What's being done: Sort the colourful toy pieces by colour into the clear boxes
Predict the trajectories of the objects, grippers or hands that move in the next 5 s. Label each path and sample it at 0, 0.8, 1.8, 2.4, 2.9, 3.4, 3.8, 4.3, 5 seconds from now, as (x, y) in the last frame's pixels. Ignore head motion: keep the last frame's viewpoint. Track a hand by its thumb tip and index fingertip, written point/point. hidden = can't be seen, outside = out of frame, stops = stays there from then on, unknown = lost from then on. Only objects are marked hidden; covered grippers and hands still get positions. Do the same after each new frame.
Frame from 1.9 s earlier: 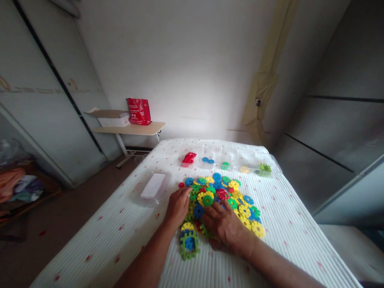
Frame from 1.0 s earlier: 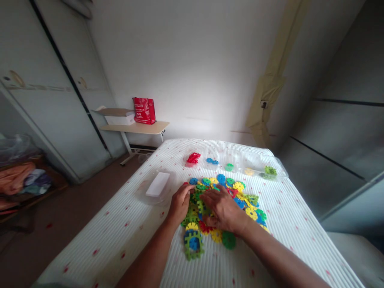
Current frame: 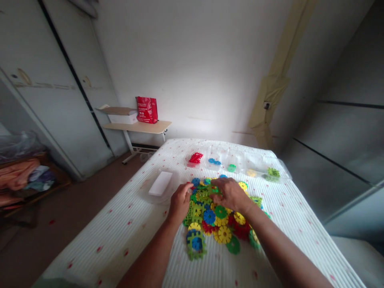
bunch of lime green square pieces: (210, 190) (207, 190) (203, 193) (205, 189) (266, 161) (272, 170) stops
lime green square lattice piece: (196, 214) (196, 214) (196, 214) (196, 214) (196, 214) (196, 214) (196, 214) (194, 214) (211, 203)
right hand: (212, 195)/(213, 189) (211, 196)/(206, 180) (205, 204)/(205, 193) (206, 197)/(202, 185) (265, 166)/(265, 155) (272, 158)/(277, 155) (260, 167)/(258, 164) (200, 223)/(195, 212) (212, 212)/(205, 197)

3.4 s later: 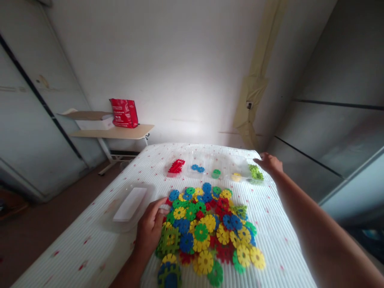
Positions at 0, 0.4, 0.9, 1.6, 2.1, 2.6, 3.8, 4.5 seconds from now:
lime green square frame piece: (169, 277) (169, 277) (169, 277) (169, 277) outside (191, 233) (264, 182) hidden
lime green square lattice piece: (170, 239) (170, 239) (168, 242) (189, 224) hidden hidden hidden hidden
right hand: (255, 160)/(260, 157) (241, 175)/(239, 171) (174, 255)/(168, 240) (189, 237)/(181, 218) outside/(162, 286) (194, 244)/(190, 226) (262, 189)/(265, 182) unknown

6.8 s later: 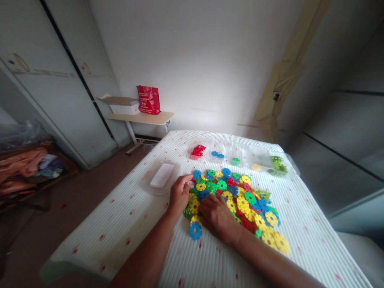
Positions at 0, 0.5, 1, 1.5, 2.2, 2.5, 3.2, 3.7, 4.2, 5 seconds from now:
lime green square lattice pieces: (210, 203) (203, 209) (224, 206) (223, 208) (257, 179) (290, 164) (278, 157) stops
blue snowflake disc: (196, 231) (201, 248) stops
left hand: (187, 184)/(193, 177) (188, 183)/(193, 177) (188, 184)/(193, 178) (189, 185)/(194, 178) (191, 184)/(195, 178) (191, 184)/(195, 178) (191, 184)/(195, 179) (190, 185)/(195, 178) (188, 185)/(194, 178) (200, 188)/(203, 179)
right hand: (201, 218)/(202, 216) (203, 217)/(200, 204) (224, 197)/(221, 194) (229, 218)/(219, 198) (258, 185)/(256, 175) (289, 167)/(292, 161) (277, 160)/(278, 155) (295, 155)/(291, 154) (278, 188)/(275, 186) (239, 220)/(237, 220)

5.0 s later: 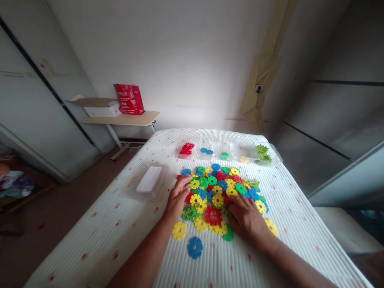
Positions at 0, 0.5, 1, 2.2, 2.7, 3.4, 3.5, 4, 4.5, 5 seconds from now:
lime green flat toy piece: (228, 210) (228, 193) (221, 185) (266, 156) (262, 151) hidden hidden hidden hidden hidden
lime green square lattice piece: (190, 214) (190, 214) (190, 214) (190, 214) (190, 214) (190, 214) (190, 214) (189, 212) (266, 153) (262, 151)
left hand: (189, 187)/(191, 178) (189, 187)/(192, 180) (186, 185)/(189, 180) (186, 185)/(188, 179) (186, 186)/(188, 180) (182, 184)/(185, 178) stops
right hand: (230, 213)/(228, 213) (234, 192)/(233, 195) (226, 185)/(228, 187) (272, 159)/(270, 158) (268, 152)/(269, 154) (222, 195)/(216, 195) (205, 216)/(202, 220) (190, 221)/(191, 225) (272, 152)/(271, 150) (275, 152)/(273, 153)

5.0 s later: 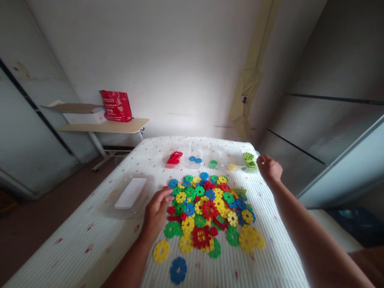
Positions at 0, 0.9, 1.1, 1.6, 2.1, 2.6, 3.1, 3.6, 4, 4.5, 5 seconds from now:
lime green notched toy piece: (240, 194) (242, 185) (254, 166) (249, 158) hidden hidden hidden hidden hidden hidden hidden
yellow snowflake disc: hidden hidden hidden (223, 180) (223, 180) (223, 180) (223, 180) (223, 180) (223, 181) (236, 179) (225, 185)
left hand: (168, 197)/(171, 191) (169, 200)/(174, 193) (169, 200)/(173, 193) (169, 199)/(173, 193) (178, 203)/(177, 192) (180, 203)/(180, 194) (181, 205)/(185, 197) (178, 205)/(183, 198) stops
right hand: (260, 160)/(259, 161) (250, 187)/(246, 188) (262, 170)/(260, 169) (264, 161)/(263, 162) (244, 192)/(242, 190) (235, 194)/(233, 195) (218, 207)/(215, 205) (235, 180)/(225, 175) (227, 185)/(221, 181) (235, 182)/(232, 183) (225, 190)/(223, 184)

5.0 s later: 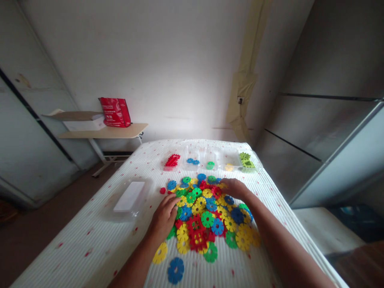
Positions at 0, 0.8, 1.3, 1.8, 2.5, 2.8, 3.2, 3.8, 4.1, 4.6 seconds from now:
yellow snowflake disc: (222, 186) (231, 160) (229, 166) stops
green snowflake disc: (225, 184) (225, 184) (227, 181) (211, 179) (211, 162) stops
blue snowflake disc: (202, 177) (202, 177) (202, 177) (202, 177) (202, 177) (202, 177) (201, 176) (191, 162) stops
right hand: (222, 190)/(220, 185) (234, 158)/(236, 155) (228, 184)/(226, 183) (214, 177)/(211, 176) (212, 163)/(213, 160) (208, 167)/(207, 166) (201, 179)/(202, 175) (197, 157)/(196, 153) (216, 174)/(214, 176) (246, 231)/(241, 208)

